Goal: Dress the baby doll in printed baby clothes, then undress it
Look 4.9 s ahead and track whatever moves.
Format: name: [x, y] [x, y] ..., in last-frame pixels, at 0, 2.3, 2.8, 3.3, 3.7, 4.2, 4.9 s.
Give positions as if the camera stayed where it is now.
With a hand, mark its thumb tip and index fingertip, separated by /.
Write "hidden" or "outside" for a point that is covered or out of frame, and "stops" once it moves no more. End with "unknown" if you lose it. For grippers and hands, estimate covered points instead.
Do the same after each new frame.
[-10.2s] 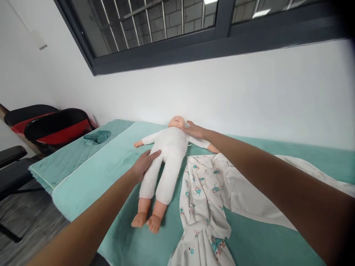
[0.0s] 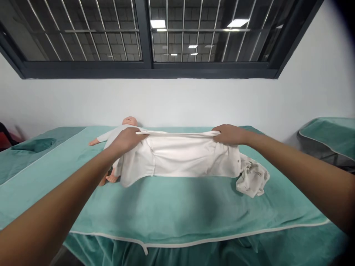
right hand: [216, 139]/[212, 140] [183, 148]/[184, 144] [177, 169]/[177, 159] [171, 192]/[167, 190] [229, 156]/[226, 152] [211, 146]/[213, 148] [215, 148]/[212, 145]

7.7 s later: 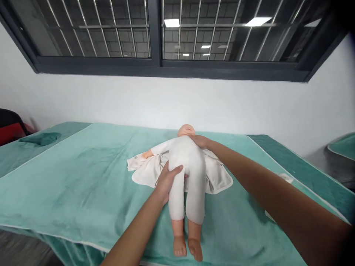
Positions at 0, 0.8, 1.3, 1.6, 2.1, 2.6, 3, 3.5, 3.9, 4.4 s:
printed baby shirt: [210, 171] [165, 173] [160, 170] [166, 167] [165, 166] [165, 162] [170, 154] [177, 167] [182, 170] [201, 172]
left hand: [182, 165]/[180, 160] [160, 157]/[162, 159] [145, 149]/[146, 151] [167, 144]/[167, 148] [175, 156]/[175, 158] [176, 142]/[178, 143] [194, 157]/[197, 157] [166, 181]/[166, 190] [179, 152]/[179, 148] [198, 144]/[202, 143]

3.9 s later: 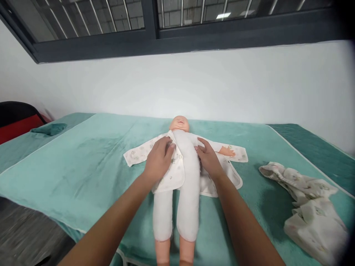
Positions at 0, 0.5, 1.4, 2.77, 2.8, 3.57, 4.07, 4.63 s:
baby doll: [179, 160] [176, 157] [168, 156] [172, 161] [172, 161] [172, 161] [174, 160] [180, 153]
printed baby shirt: [174, 168] [200, 171] [199, 166] [176, 161] [175, 161] [175, 158] [176, 156] [179, 148]
left hand: [173, 147]/[174, 142] [199, 136]/[205, 135] [191, 143]/[196, 142] [171, 139]/[174, 135] [173, 139]/[175, 135] [169, 134]/[168, 131] [159, 151]/[160, 147] [154, 150]/[155, 141]
right hand: [195, 146]/[196, 139] [196, 146]/[197, 143] [226, 138]/[224, 145] [191, 161]/[185, 159] [192, 159]/[187, 157] [195, 149]/[199, 162] [192, 148]/[191, 154] [200, 144]/[197, 145]

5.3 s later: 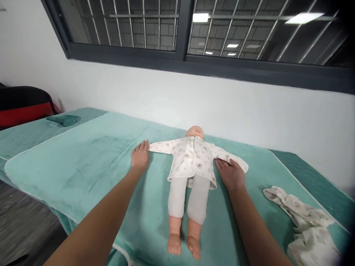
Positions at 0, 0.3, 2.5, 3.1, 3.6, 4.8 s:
printed baby pants: [305, 225] [305, 225] [322, 248] [246, 214] [236, 195] [196, 219]
left hand: [144, 151]/[148, 141] [143, 154]/[148, 143] [140, 210]/[144, 192] [288, 215]/[264, 148] unknown
right hand: [229, 160]/[227, 155] [245, 162]/[243, 157] [290, 200]/[297, 204] [261, 148]/[249, 143] [283, 114]/[281, 108] [204, 171]/[205, 166]

